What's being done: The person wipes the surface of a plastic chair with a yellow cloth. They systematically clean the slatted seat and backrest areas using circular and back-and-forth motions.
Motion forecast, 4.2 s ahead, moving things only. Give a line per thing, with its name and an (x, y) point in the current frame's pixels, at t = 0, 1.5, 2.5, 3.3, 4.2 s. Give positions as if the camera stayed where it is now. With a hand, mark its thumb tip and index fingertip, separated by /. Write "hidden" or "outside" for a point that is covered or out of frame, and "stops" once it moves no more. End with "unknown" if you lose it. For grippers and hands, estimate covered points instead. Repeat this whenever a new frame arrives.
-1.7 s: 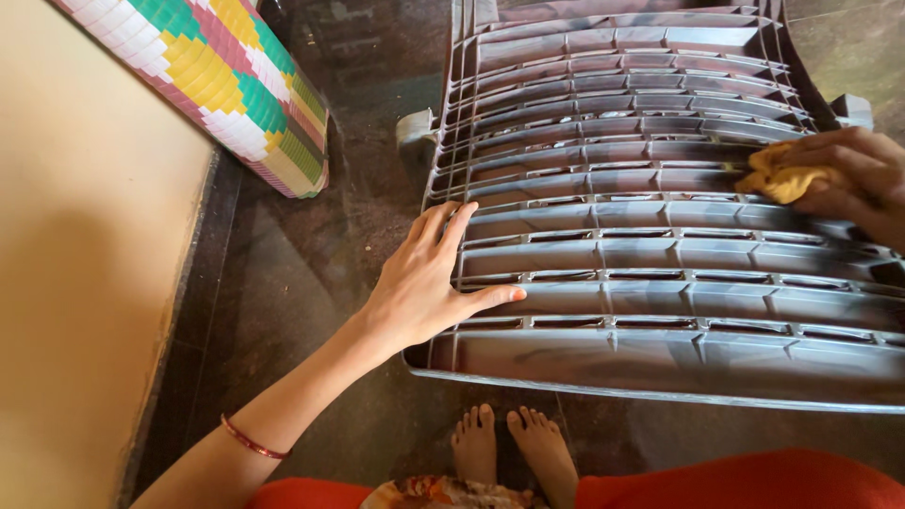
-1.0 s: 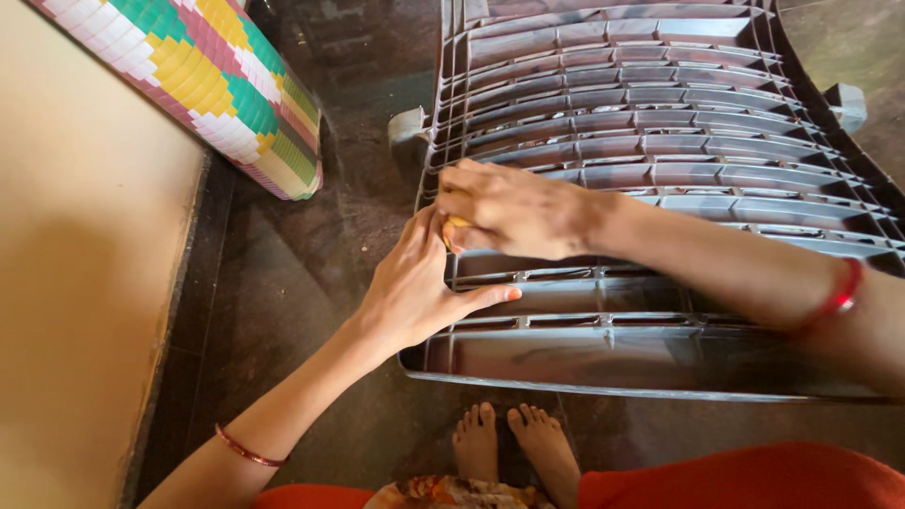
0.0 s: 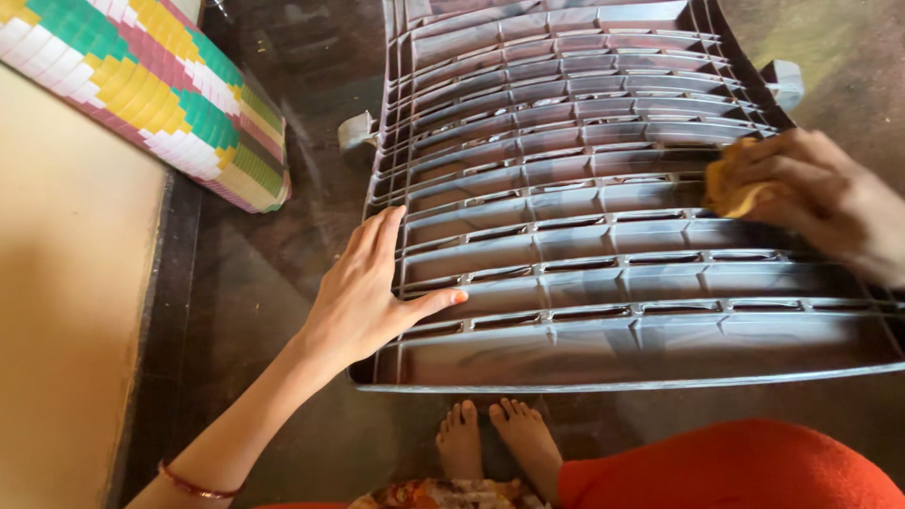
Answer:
yellow cloth: (735, 181) (643, 253) (577, 267) (623, 289) (760, 339)
left hand: (459, 298)/(392, 204) (459, 299)/(388, 205) (422, 310)/(398, 215) (489, 299)/(521, 265) (484, 296)/(510, 268)
right hand: (750, 217)/(736, 192) (654, 289)/(636, 275) (610, 290)/(566, 283) (670, 314)/(627, 299) (802, 355)/(764, 332)

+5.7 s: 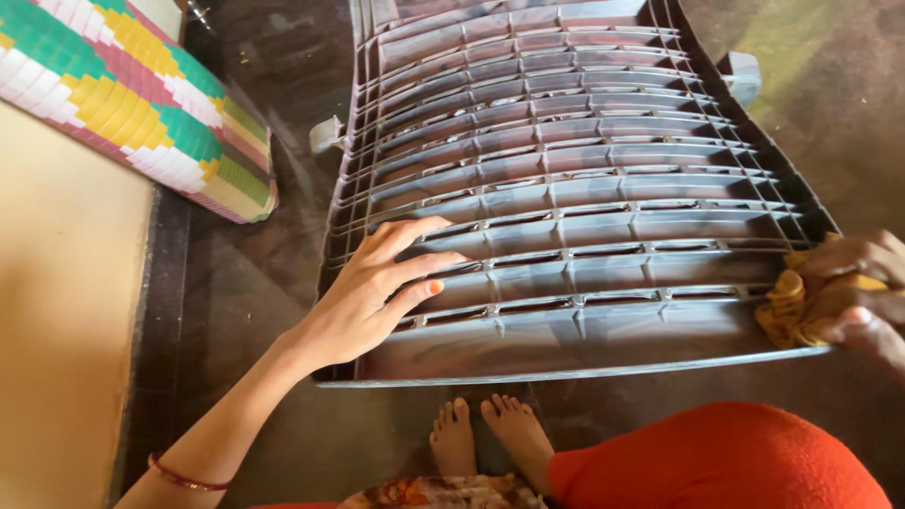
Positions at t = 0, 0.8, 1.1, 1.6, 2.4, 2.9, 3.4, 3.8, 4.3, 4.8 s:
yellow cloth: (806, 304) (683, 283) (591, 291) (651, 159) (578, 255) (595, 179) (612, 154) (563, 229) (637, 143) (586, 184)
grey slatted plastic chair: (552, 181) (515, 170) (501, 164) (499, 173) (503, 172) (509, 173) (507, 176) stops
left hand: (436, 286)/(461, 260) (564, 382)/(587, 293) (524, 358)/(568, 286) (504, 351)/(571, 291) (547, 326)/(555, 266) (544, 317)/(563, 253) (543, 316)/(563, 250) (543, 319)/(550, 257) (545, 320)/(566, 253) (549, 319)/(565, 250)
right hand: (796, 354)/(788, 314) (622, 384)/(632, 348) (571, 417)/(575, 375) (657, 155)/(649, 171) (579, 306)/(574, 281) (604, 171)/(589, 169) (608, 143)/(609, 143) (562, 262)/(564, 240) (640, 120)/(639, 108) (600, 171)/(581, 155)

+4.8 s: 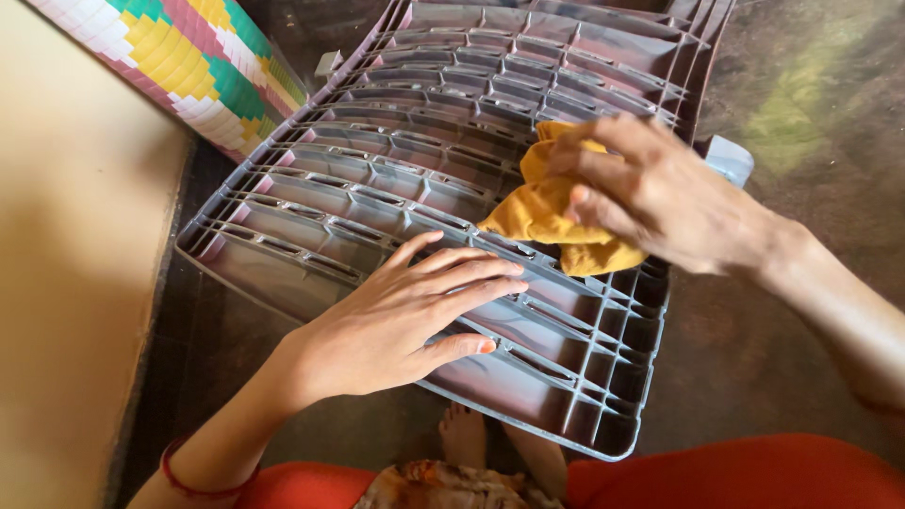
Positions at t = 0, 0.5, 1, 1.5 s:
yellow cloth: (563, 209) (628, 230) (522, 174) (532, 185)
right hand: (579, 199)/(566, 175) (672, 283)/(623, 251) (537, 195)/(503, 179) (546, 204)/(515, 183)

